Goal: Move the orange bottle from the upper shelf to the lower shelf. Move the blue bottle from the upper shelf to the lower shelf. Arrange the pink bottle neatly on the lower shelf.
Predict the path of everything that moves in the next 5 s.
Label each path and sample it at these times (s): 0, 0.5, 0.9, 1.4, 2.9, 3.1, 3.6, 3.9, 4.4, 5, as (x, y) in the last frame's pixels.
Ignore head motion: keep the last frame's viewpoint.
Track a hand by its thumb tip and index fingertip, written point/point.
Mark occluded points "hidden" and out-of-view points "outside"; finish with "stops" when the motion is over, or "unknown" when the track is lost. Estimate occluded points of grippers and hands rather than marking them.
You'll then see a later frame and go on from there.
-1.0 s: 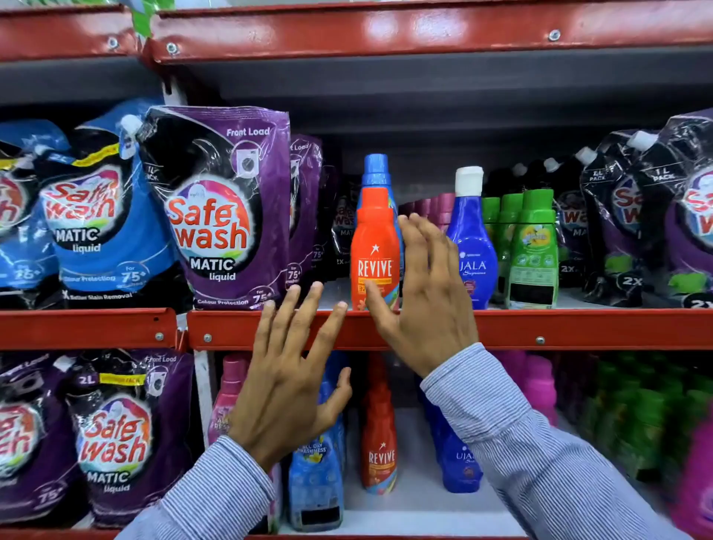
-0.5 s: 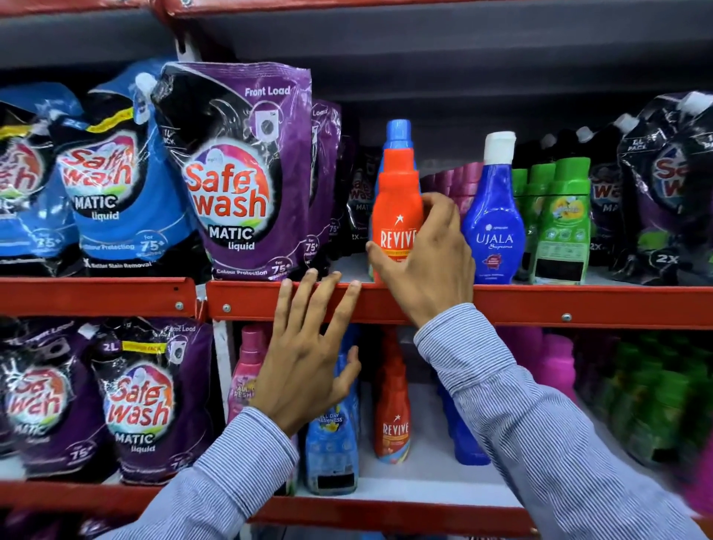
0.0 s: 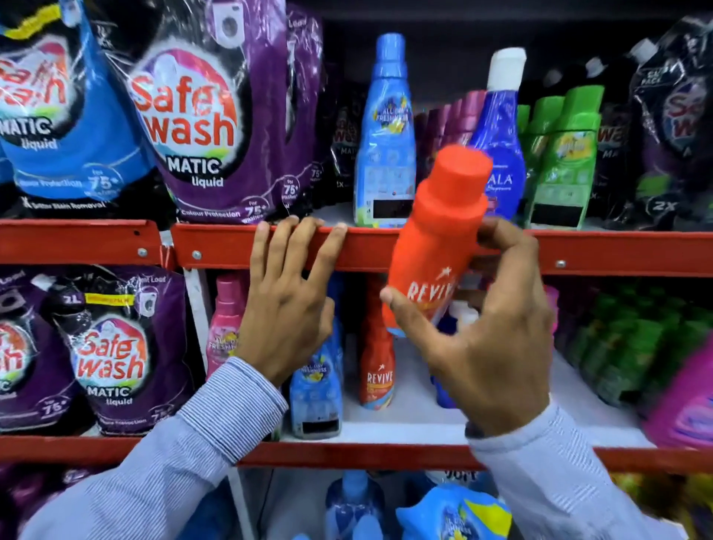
orange Revive bottle: (437, 239) (389, 383) (384, 388) stops
blue Ujala bottle with white cap: (498, 145) (498, 145) (498, 145) (498, 145) (648, 198) (574, 304) (472, 383) stops
pink Vanish bottle: (686, 401) (686, 401) (686, 401) (686, 401) (686, 401) (686, 401) (686, 401) (686, 401) (686, 401) outside
left hand: (316, 295)/(332, 222) (309, 289)/(330, 221) (313, 296)/(333, 222) (343, 292)/(332, 223) (401, 296)/(406, 216) (400, 293)/(405, 214) (397, 293)/(404, 215) (399, 296)/(406, 215) (538, 494)/(549, 412) (560, 515)/(557, 439)
right hand: (391, 285)/(471, 229) (368, 413)/(406, 373) (362, 412)/(403, 377) (426, 327)/(467, 276) (547, 230)/outside (507, 330)/(617, 264) (442, 409)/(490, 355) (439, 409)/(491, 355) (549, 422)/(600, 393) (650, 407)/outside

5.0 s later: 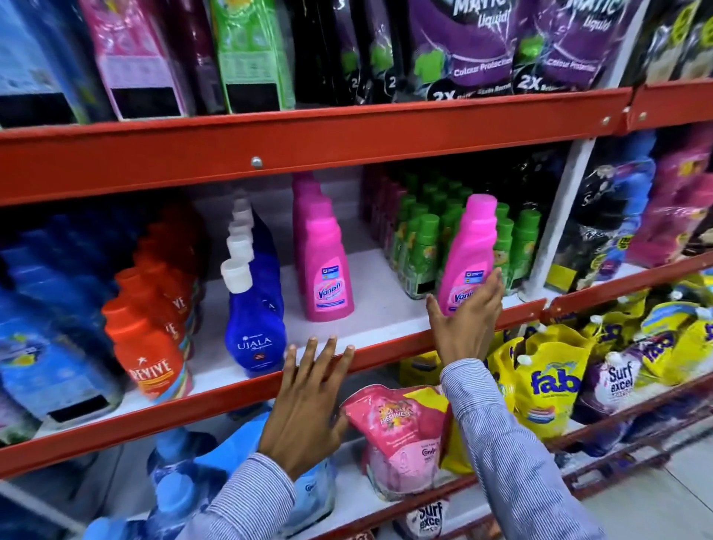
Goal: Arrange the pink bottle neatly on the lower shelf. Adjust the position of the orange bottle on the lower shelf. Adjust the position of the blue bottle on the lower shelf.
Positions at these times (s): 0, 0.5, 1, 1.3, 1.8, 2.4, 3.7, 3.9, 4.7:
pink Vanish bottle: (469, 256) (405, 259) (346, 278) stops
left hand: (351, 412)/(348, 346) (330, 415)/(331, 355) (317, 414)/(318, 355) (283, 414)/(286, 374) (146, 409)/(127, 380) (143, 389)/(126, 358) (239, 366)/(229, 335) (246, 365)/(230, 337) (241, 357)/(226, 341)
right hand: (429, 295)/(496, 273) (374, 303)/(429, 272) (320, 320)/(370, 284) (323, 318)/(377, 282) (198, 383)/(201, 342) (179, 378)/(173, 353) (289, 344)/(295, 316) (288, 343)/(286, 316) (315, 343)/(313, 330)

